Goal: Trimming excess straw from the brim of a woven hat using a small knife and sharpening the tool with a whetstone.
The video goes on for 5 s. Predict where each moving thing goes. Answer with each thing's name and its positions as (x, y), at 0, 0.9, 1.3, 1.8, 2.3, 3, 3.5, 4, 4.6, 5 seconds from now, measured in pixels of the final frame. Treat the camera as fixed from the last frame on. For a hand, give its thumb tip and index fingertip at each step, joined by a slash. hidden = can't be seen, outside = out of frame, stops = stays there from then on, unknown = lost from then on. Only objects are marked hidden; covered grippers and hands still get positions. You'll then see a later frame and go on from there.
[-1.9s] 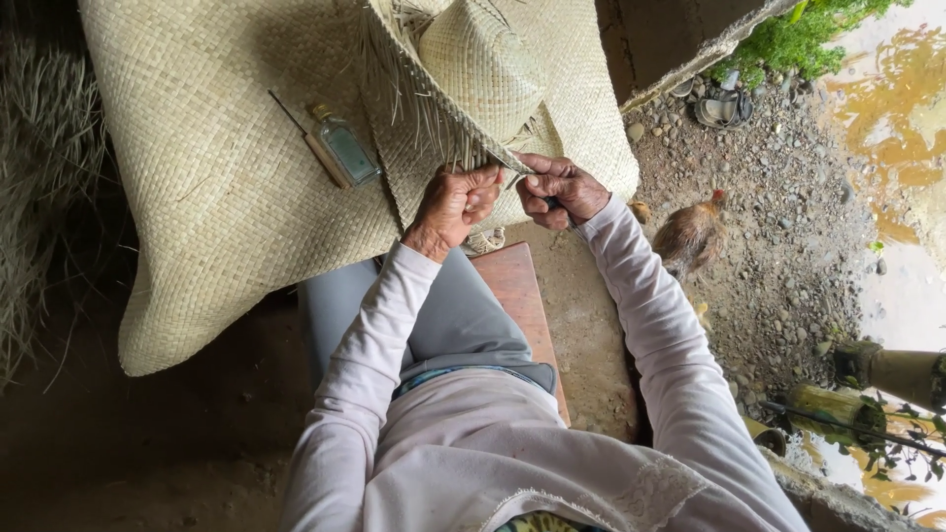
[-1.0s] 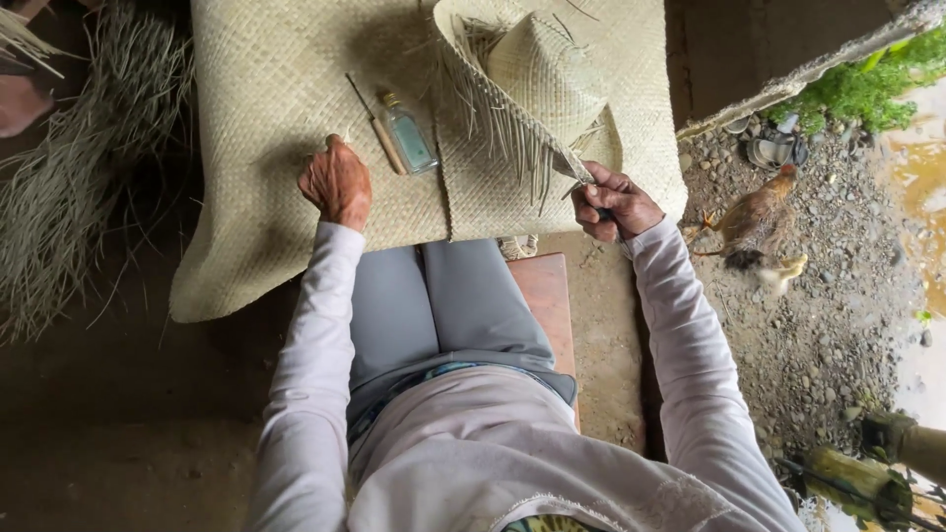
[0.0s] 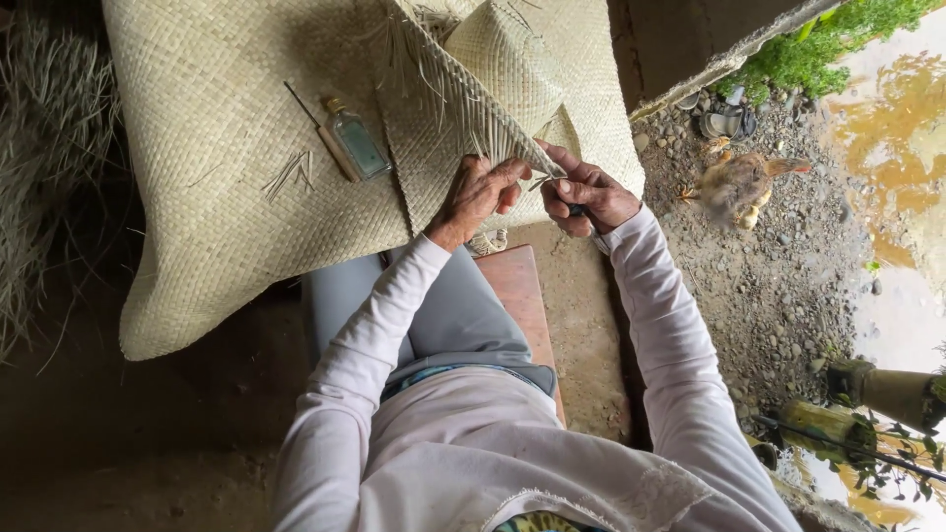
woven straw hat: (491, 71) (501, 71) (507, 52) (508, 56) (513, 74) (527, 73) (527, 73) (531, 74) (536, 72) (539, 74)
small dark-handled knife: (569, 204) (566, 202) (569, 191) (558, 200) (579, 212) (592, 209) stops
left hand: (526, 157)/(531, 177) (539, 176)/(542, 192) (414, 191)/(409, 196) (427, 135)/(475, 159) (523, 159)/(527, 172) (559, 174)/(567, 188) (560, 179)/(562, 193) (553, 191)/(549, 211) (551, 165)/(551, 188) (552, 173)/(554, 196)
right hand: (558, 186)/(537, 145) (555, 183)/(545, 155) (552, 171)/(540, 146) (541, 181)/(531, 151) (565, 195)/(554, 163) (577, 189)/(561, 164) (581, 190)/(565, 166) stops

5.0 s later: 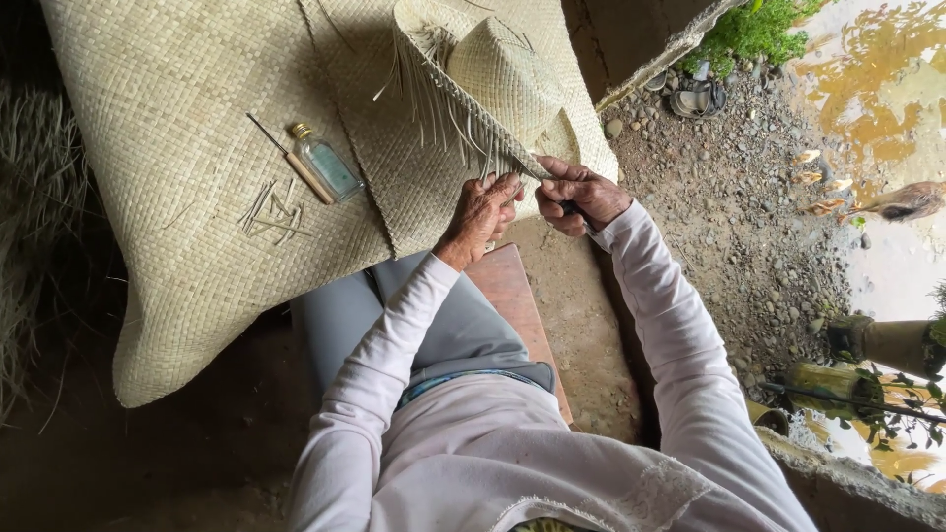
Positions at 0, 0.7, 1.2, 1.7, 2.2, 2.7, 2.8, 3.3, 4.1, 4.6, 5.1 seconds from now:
woven straw hat: (492, 80) (489, 82) (485, 89) (482, 89) (488, 83) (496, 80) (497, 79) (490, 82) (469, 90) (420, 84) (424, 89)
small dark-handled knife: (563, 204) (546, 208) (540, 210) (534, 212) (558, 208) (559, 202) (560, 204) (556, 205) (517, 194) (486, 179) (506, 180)
bunch of straw clippings: hidden (486, 193) (490, 191) (493, 189) (497, 187) (503, 190) (503, 190) (484, 184) (266, 205) hidden hidden
left hand: (518, 175)/(523, 196) (503, 178)/(507, 199) (504, 175)/(505, 192) (500, 180)/(505, 191) (506, 164)/(513, 179) (518, 167)/(522, 182) (519, 170)/(523, 184) (509, 176)/(513, 190) (379, 125)/(410, 137) (381, 123)/(382, 124) (462, 171)/(465, 183)
right hand: (547, 184)/(532, 159) (531, 189)/(517, 166) (525, 194)/(511, 171) (520, 195)/(507, 170) (545, 188)/(521, 155) (544, 184)/(526, 159) (545, 186)/(528, 162) (537, 185)/(522, 163) (515, 206)/(500, 180) (491, 186)/(471, 158) (503, 184)/(482, 158)

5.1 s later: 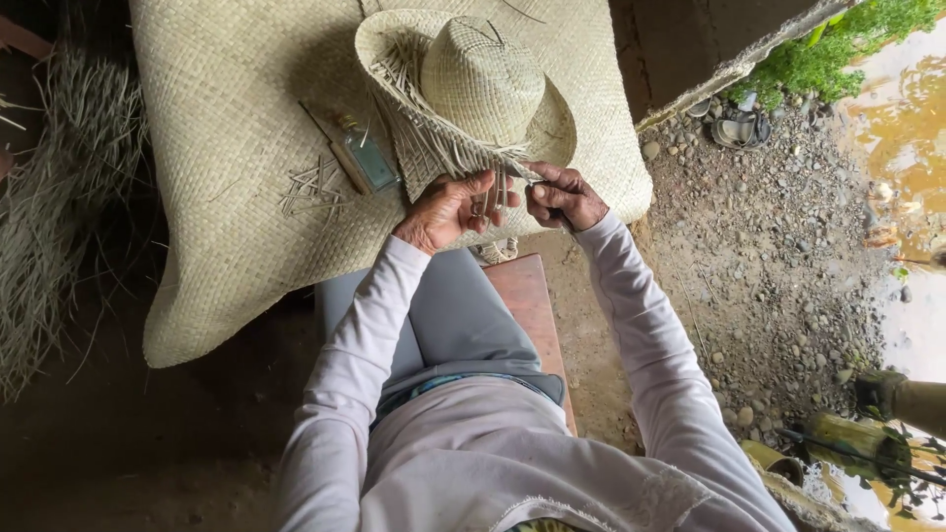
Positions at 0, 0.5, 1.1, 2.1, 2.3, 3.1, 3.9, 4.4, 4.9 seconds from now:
woven straw hat: (470, 89) (482, 83) (492, 86) (489, 89) (486, 89) (490, 84) (474, 88) (476, 85) (488, 86)
small dark-handled knife: (540, 186) (547, 197) (573, 206) (561, 206) (559, 210) (564, 200) (554, 204) (560, 203) (570, 203)
left hand: (499, 171)/(499, 184) (517, 177)/(515, 197) (540, 179)/(519, 212) (528, 187)/(529, 197) (534, 176)/(536, 189) (533, 181)/(530, 197) (492, 199)/(491, 218) (430, 155)/(437, 174) (527, 163)/(525, 165)
right hand: (536, 189)/(519, 162) (546, 199)/(529, 162) (555, 190)/(541, 165) (547, 193)/(532, 172) (548, 191)/(528, 166) (550, 186)/(537, 165) (539, 187)/(523, 161) (545, 184)/(527, 159) (556, 187)/(541, 161)

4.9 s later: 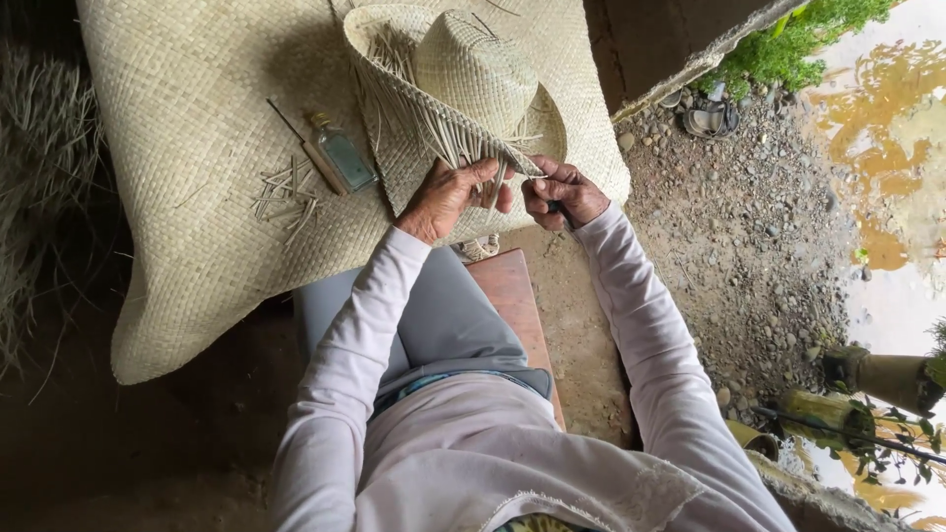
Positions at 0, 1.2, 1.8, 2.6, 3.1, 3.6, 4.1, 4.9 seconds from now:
woven straw hat: (464, 84) (473, 86) (475, 88) stops
left hand: (507, 162)/(505, 164) (515, 172)/(518, 185) (512, 180)/(514, 198) (522, 168)/(523, 190) (516, 183)/(522, 199) (522, 181)/(517, 201) (524, 176)/(521, 191) (520, 178)/(508, 200)

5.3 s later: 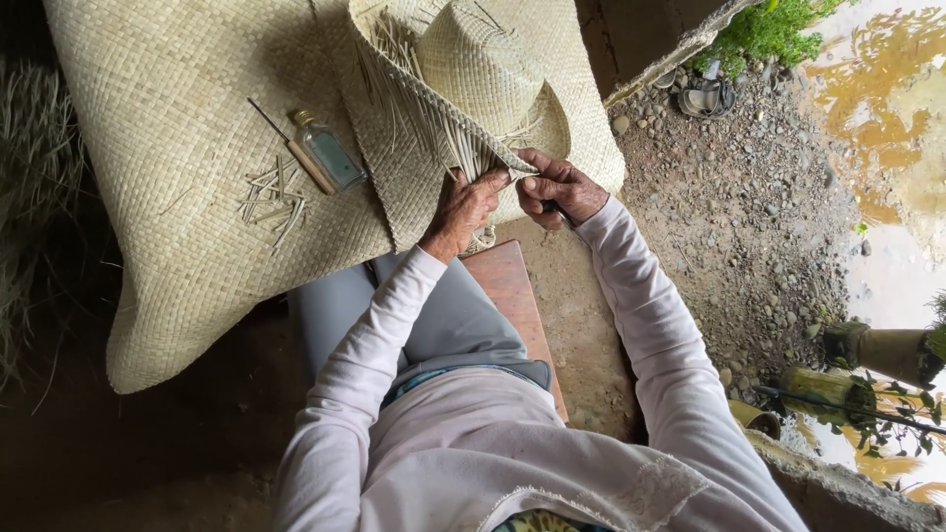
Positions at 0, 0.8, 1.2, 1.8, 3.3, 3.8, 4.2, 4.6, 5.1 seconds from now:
woven straw hat: (467, 75) (470, 79) (474, 73) (476, 78) (488, 79) (484, 73) (465, 74) (483, 83) (487, 86)
small dark-handled knife: (542, 201) (546, 203) (547, 202) (553, 203) (557, 203) (544, 190) (548, 177) (554, 205) (560, 204)
bunch of straw clippings: hidden (477, 171) (279, 180) (287, 195) hidden hidden hidden hidden hidden
left hand: (511, 166)/(499, 187) (504, 185)/(508, 195) (355, 183)/(351, 193) (498, 154)/(500, 176) (525, 179)/(527, 192) (521, 167)/(509, 198) (495, 157)/(506, 165) (518, 170)/(525, 189) (523, 172)/(516, 205)
right hand: (527, 181)/(513, 155) (530, 185)/(517, 163) (531, 180)/(517, 157) (540, 182)/(527, 157) (542, 182)/(525, 160) (535, 176)/(518, 150) (551, 180)/(533, 115) (553, 200)/(535, 142) (544, 189)/(525, 159)

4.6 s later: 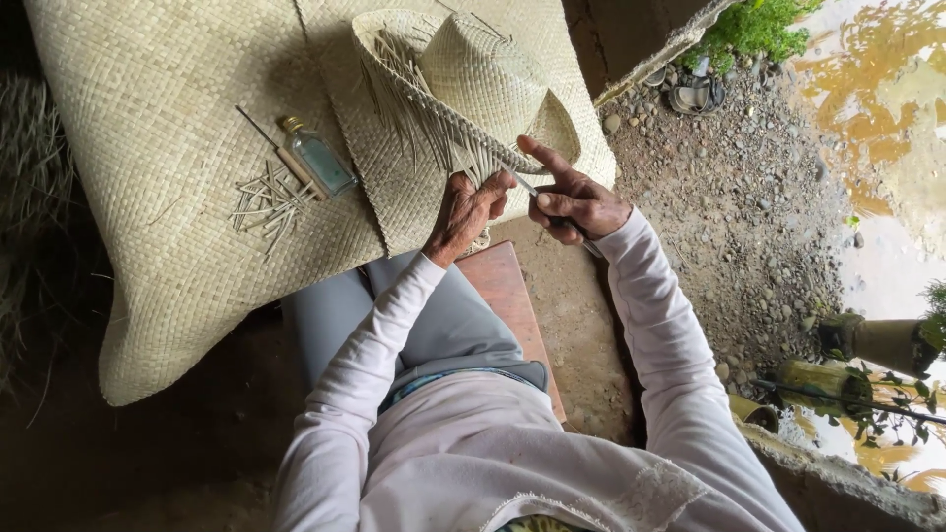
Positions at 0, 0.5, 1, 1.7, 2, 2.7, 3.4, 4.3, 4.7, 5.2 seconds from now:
small dark-handled knife: (544, 205) (550, 205) (549, 206) (548, 206) (544, 210) (546, 202) (542, 204) (521, 161) (519, 154) (507, 153)
left hand: (508, 171)/(515, 190) (512, 173)/(506, 206) (512, 174)/(511, 199) (511, 184)/(510, 200) (512, 187)/(512, 199) (513, 177)/(502, 203) (517, 177)/(503, 195) (503, 168)/(508, 181) (505, 167)/(505, 179) (499, 160)/(504, 172)
right hand: (543, 201)/(523, 143) (534, 190)/(514, 160) (535, 192)/(515, 168) (535, 192)/(516, 170) (533, 193)/(516, 171) (536, 187)/(519, 162) (534, 191)/(518, 161) (532, 184)/(537, 181) (524, 171)/(527, 168) (515, 167)/(518, 166)

